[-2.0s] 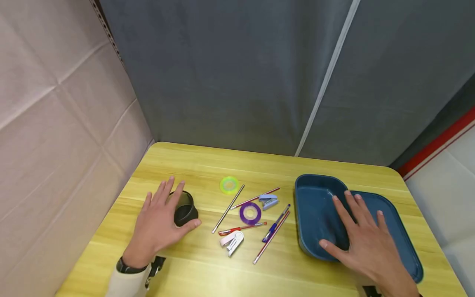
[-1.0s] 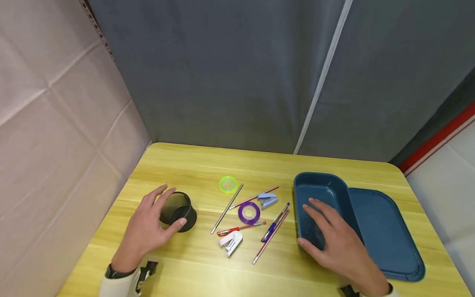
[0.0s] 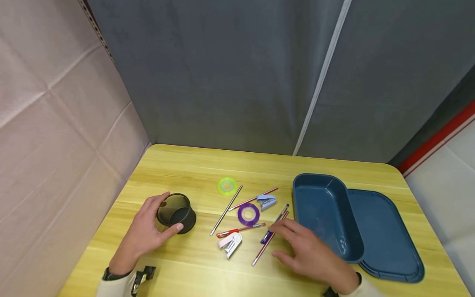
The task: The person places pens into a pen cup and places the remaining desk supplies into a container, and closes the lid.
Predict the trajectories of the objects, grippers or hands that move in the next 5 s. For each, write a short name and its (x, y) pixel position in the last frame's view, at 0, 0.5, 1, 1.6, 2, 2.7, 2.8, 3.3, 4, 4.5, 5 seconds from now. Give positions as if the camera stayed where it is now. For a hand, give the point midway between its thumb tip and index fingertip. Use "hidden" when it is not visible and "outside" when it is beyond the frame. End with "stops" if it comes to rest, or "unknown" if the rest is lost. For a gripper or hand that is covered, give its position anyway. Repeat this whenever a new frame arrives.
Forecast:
red striped pencil with white eraser: (270, 239) (270, 239) (270, 239) (272, 236) (272, 237) (272, 239) (272, 239) (272, 241) (271, 236) (260, 233) (266, 214)
right hand: (270, 246) (263, 252) (256, 258) (255, 264) (254, 265) (256, 264) (256, 264) (251, 261) (250, 249) (250, 236) (251, 216)

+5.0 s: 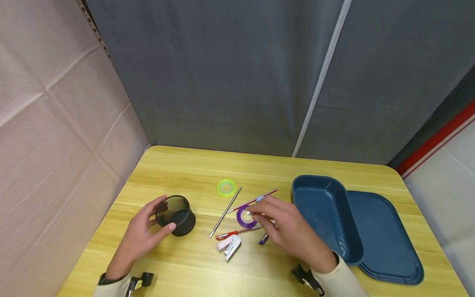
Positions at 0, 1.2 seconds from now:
red striped pencil with white eraser: (265, 217) (211, 193)
right hand: (250, 218) (214, 186)

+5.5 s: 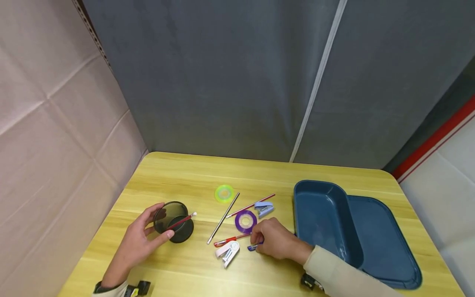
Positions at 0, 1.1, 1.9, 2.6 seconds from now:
blue capped pen: (261, 243) (259, 238) (244, 228) (229, 213)
right hand: (255, 250) (251, 245) (241, 231) (224, 202)

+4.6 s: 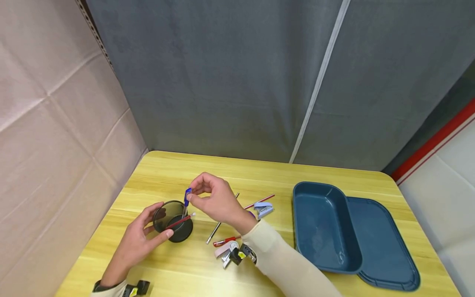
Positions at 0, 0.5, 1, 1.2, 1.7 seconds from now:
blue capped pen: (185, 206) (178, 218) stops
right hand: (186, 195) (188, 199) (198, 199) (204, 199) (218, 214)

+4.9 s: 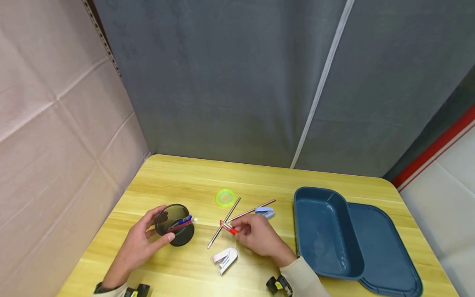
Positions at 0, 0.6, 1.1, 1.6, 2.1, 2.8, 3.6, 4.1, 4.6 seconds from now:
red capped pen: (240, 236) (238, 227) (232, 219) (225, 208) (210, 200) (195, 195) (187, 200) (184, 219) (184, 219)
right hand: (233, 234) (231, 225) (226, 214) (219, 203) (207, 196) (194, 190) (186, 194) (186, 201) (194, 201)

